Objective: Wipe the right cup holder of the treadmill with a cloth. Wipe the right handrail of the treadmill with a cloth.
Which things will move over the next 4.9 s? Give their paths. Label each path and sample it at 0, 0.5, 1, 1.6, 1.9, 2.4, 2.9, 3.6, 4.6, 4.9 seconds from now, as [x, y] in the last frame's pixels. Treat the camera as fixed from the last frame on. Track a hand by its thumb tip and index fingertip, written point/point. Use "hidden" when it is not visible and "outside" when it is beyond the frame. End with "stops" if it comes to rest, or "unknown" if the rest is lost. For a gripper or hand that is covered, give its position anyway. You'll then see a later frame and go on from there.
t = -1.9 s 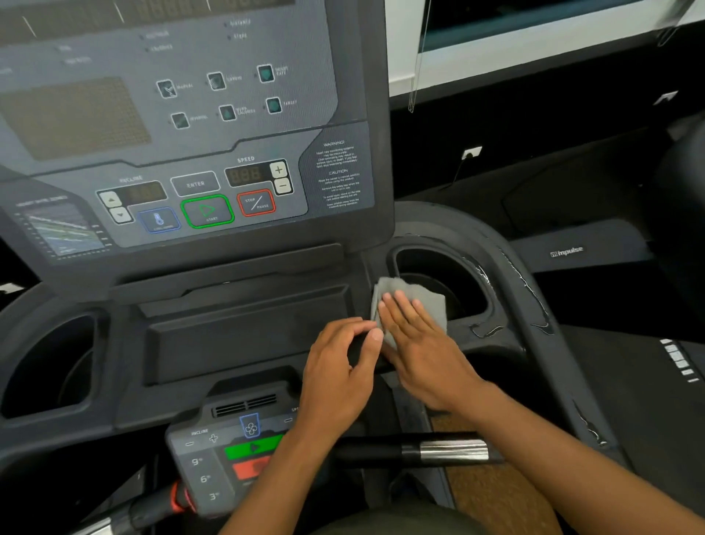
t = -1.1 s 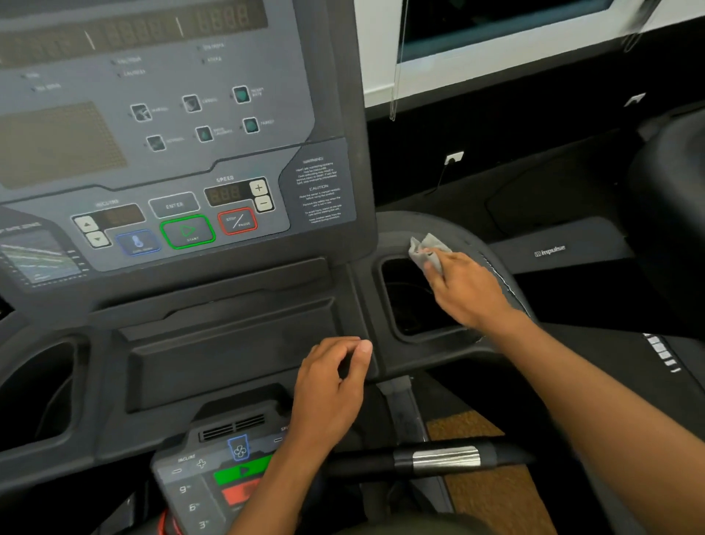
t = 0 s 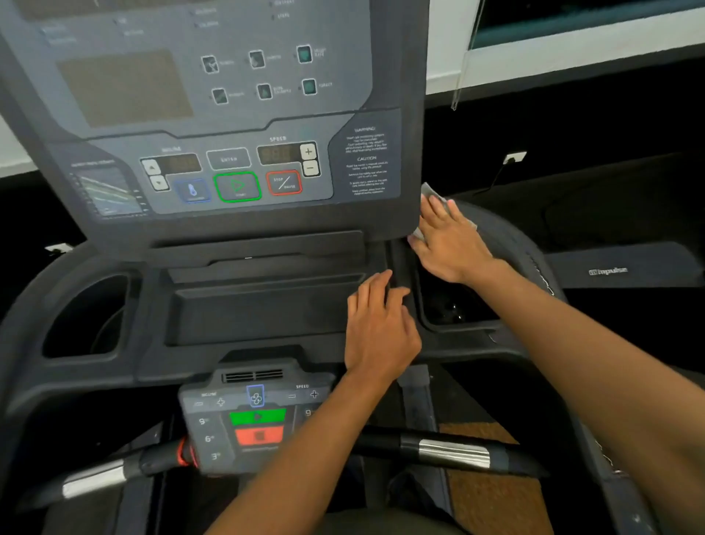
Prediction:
grey cleaning cloth: [436, 210] [486, 218] [564, 352] [492, 338] [442, 347] [534, 352] [592, 315] [560, 355] outside outside
left hand: [403, 311]/[402, 294] [404, 311]/[402, 300] [401, 311]/[402, 306] [396, 308]/[405, 303] [392, 298]/[403, 295] [397, 303]/[408, 303] [398, 305]/[410, 305] [398, 307]/[408, 304] outside outside
right hand: [412, 234]/[413, 202] [474, 240]/[475, 209] [533, 381]/[543, 338] [460, 353]/[473, 330] [418, 373]/[415, 341] [543, 378]/[530, 334] [593, 352]/[592, 321] [538, 335]/[593, 322] outside outside

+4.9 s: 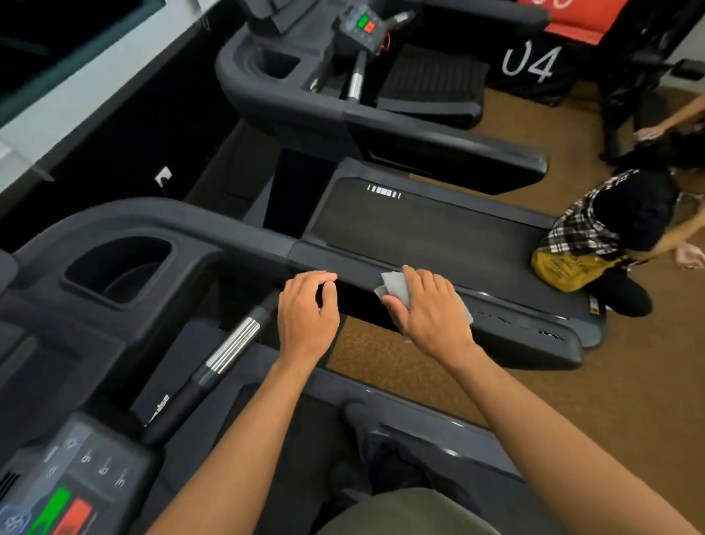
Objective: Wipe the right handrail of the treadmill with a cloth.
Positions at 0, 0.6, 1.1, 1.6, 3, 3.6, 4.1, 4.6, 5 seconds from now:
grey cleaning cloth: [410, 295] [522, 336] [470, 303] [432, 298] [419, 301] [520, 331] [386, 283] [280, 243] [281, 256]
left hand: [327, 285]/[335, 279] [372, 306]/[381, 299] [344, 322]/[354, 315] [352, 339]/[360, 332] [368, 312]/[375, 305] [382, 344]/[389, 337] [332, 348]/[340, 340] [268, 310]/[276, 302] [252, 300]/[260, 293]
right hand: [388, 295]/[412, 271] [525, 317]/[533, 322] [465, 271]/[469, 291] [430, 278]/[438, 298] [408, 287]/[402, 258] [506, 316]/[501, 304] [363, 268]/[367, 248] [257, 225]/[269, 224] [274, 277]/[273, 231]

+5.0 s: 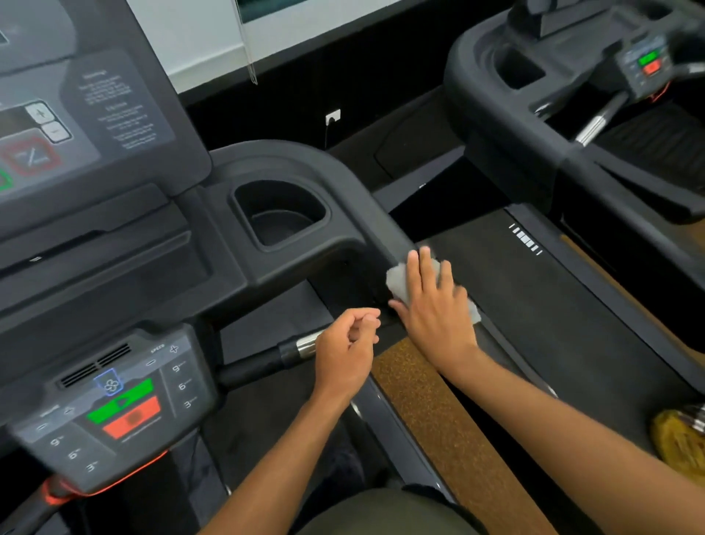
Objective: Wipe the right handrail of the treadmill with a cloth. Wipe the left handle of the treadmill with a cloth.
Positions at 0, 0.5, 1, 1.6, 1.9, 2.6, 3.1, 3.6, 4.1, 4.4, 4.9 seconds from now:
grey cleaning cloth: [416, 285] [411, 272] [384, 294] [262, 354] [277, 351] [283, 345] outside outside outside outside outside
left hand: [369, 316]/[379, 312] [370, 318]/[382, 316] [259, 320]/[269, 312] [162, 402]/[171, 386] [183, 455]/[192, 441] outside outside outside outside [38, 513]/[29, 474] outside
right hand: [398, 300]/[424, 256] [388, 269]/[415, 238] [358, 304]/[357, 276] [226, 361]/[243, 361] [243, 361]/[266, 356] [271, 326]/[296, 332] outside outside outside outside outside

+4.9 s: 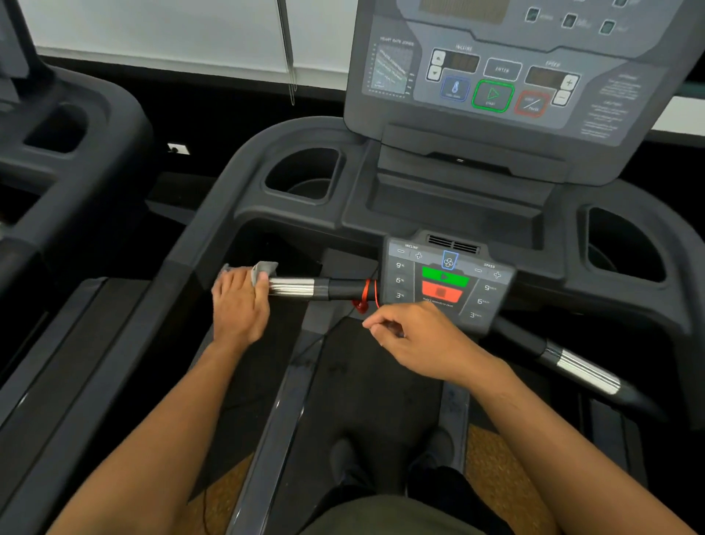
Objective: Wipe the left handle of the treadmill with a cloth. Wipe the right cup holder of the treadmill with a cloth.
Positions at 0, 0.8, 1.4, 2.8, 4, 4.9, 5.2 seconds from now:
grey cleaning cloth: [253, 274] [341, 319] [570, 269] [583, 238] [592, 243] [598, 267] [587, 235]
left hand: [259, 274]/[264, 275] [317, 285]/[328, 295] [581, 254]/[580, 250] [577, 241]/[586, 233] [593, 228]/[601, 221] stops
right hand: [377, 326]/[366, 327] [447, 317]/[435, 314] [604, 265]/[567, 257] [599, 253]/[586, 251] [599, 229]/[592, 231] [628, 275]/[613, 277] [589, 249]/[580, 249]

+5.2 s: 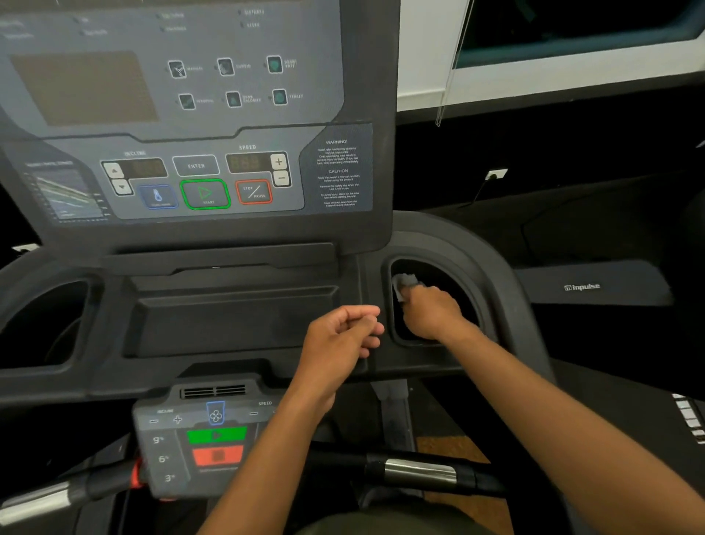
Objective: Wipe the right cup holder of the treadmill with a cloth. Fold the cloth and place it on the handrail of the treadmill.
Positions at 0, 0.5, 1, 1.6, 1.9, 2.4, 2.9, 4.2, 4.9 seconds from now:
grey cleaning cloth: [404, 287] [406, 306] [408, 297] [403, 323] [402, 322] [315, 364] [74, 503] outside outside
left hand: [370, 318]/[379, 309] [362, 323]/[372, 314] [357, 323]/[367, 314] [369, 326]/[377, 317] [371, 323]/[378, 312] [307, 354]/[300, 338] [62, 508]/[30, 473] outside outside
right hand: [407, 306]/[405, 301] [433, 338]/[414, 353] [433, 305]/[418, 304] [412, 328]/[407, 330] [402, 298]/[407, 321] [301, 315]/[297, 330] [85, 488]/[108, 472] outside outside

